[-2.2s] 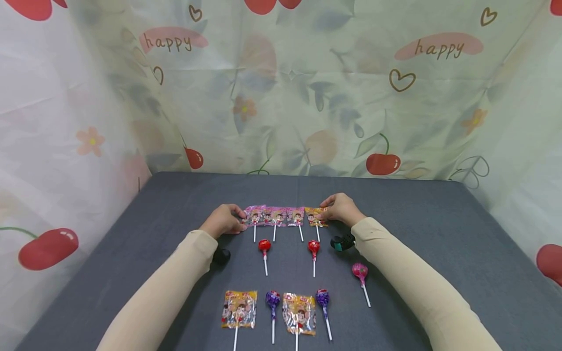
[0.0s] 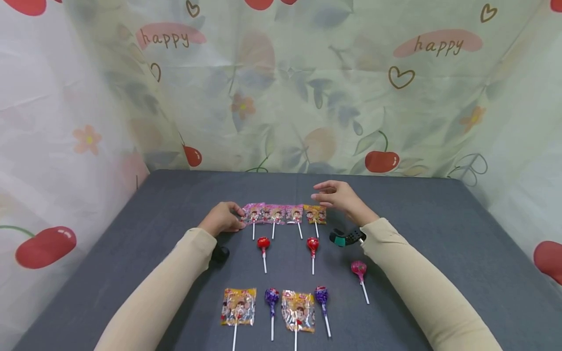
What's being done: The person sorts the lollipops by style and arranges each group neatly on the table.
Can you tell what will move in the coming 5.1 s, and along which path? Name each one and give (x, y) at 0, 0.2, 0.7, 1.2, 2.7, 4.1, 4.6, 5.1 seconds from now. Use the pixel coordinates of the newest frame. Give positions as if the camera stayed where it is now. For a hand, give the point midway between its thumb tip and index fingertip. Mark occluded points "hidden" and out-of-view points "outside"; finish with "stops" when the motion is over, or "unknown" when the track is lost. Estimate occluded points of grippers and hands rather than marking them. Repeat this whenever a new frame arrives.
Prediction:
flat lollipop in orange wrapper: (298, 311) (298, 311) (298, 311) (298, 311) (296, 305) (320, 232) (337, 198) (340, 202)
right hand: (312, 193) (303, 197) (287, 258) (288, 297) (285, 296) (316, 226) (334, 195) (336, 197)

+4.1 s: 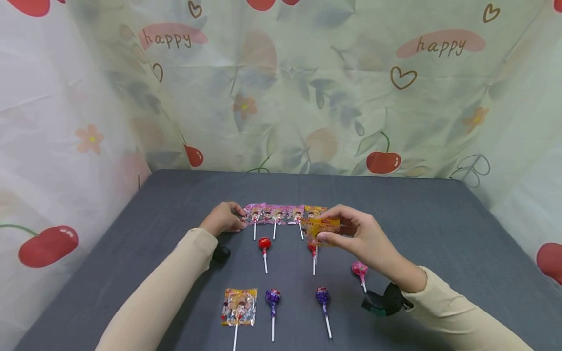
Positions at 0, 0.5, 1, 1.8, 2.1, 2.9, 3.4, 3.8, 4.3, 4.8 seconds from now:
flat lollipop in orange wrapper: (321, 232) (338, 199) (342, 203) (341, 213) stops
right hand: (317, 227) (335, 196) (337, 197) (339, 207) (340, 209) (340, 209) (340, 209) (340, 208) (319, 201) (273, 236)

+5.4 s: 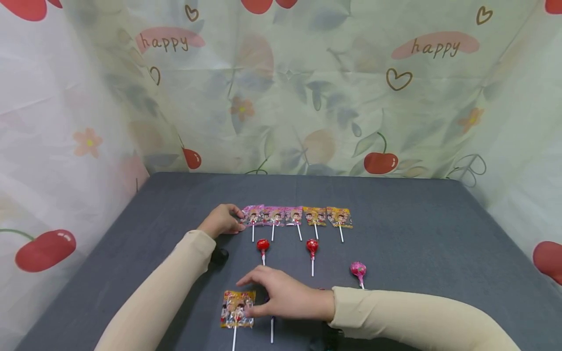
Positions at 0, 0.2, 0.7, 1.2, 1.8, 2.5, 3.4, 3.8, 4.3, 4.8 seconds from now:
flat lollipop in orange wrapper: (238, 309) (238, 309) (238, 309) (238, 309) (238, 311) (242, 298) (266, 246) (302, 206) (340, 189) (360, 197)
right hand: (242, 294) (241, 299) (239, 303) (239, 305) (241, 306) (244, 296) (267, 239) (302, 200) (339, 179) (357, 188)

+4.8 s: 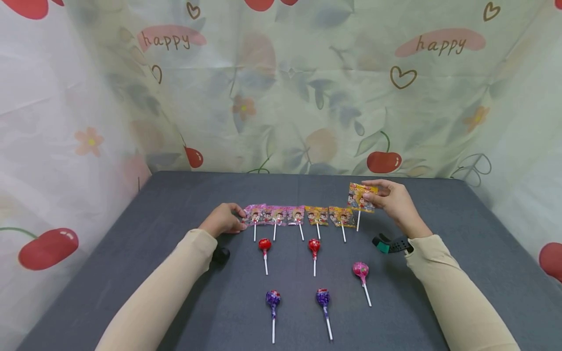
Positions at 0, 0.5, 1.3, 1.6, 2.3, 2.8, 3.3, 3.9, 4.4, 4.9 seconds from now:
flat lollipop in orange wrapper: (363, 197) (368, 212) (367, 215) stops
round red lollipop: (264, 246) (264, 246) (264, 246) (264, 246) (264, 246) (264, 246) (264, 246) (267, 250) (278, 255) (279, 255)
left hand: (246, 221) (246, 221) (246, 220) (246, 221) (246, 220) (246, 216) (263, 225) (272, 246) (281, 252) (281, 252)
right hand: (360, 188) (364, 203) (362, 206) (363, 208) stops

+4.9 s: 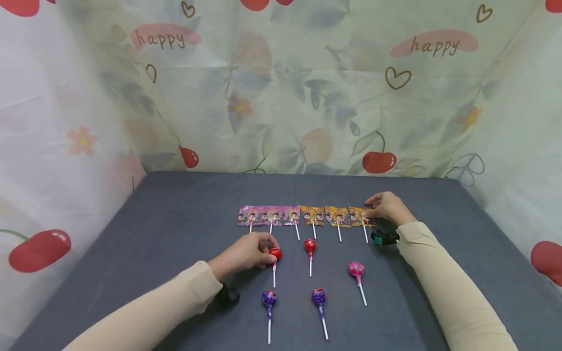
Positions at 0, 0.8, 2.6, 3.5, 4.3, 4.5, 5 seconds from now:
round red lollipop: (310, 246) (310, 246) (310, 245) (289, 254) stops
right hand: (362, 208) (361, 208) (307, 242) (288, 249) stops

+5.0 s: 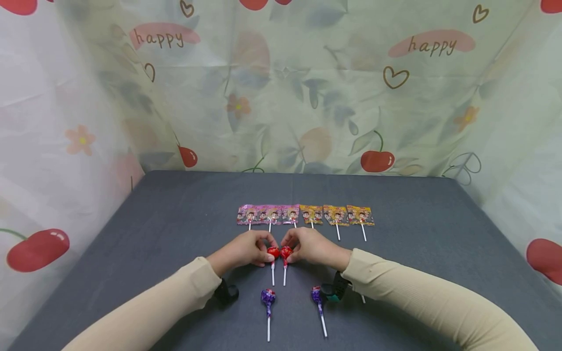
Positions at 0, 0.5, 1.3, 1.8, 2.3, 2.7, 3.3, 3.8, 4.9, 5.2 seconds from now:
round pink lollipop: (353, 268) (353, 268) (353, 268) (355, 268) (352, 262) (339, 240) (303, 243) (299, 253) stops
right hand: (285, 251) (291, 235) (338, 236) (345, 260) (345, 259) (333, 238) (300, 241) (295, 249) stops

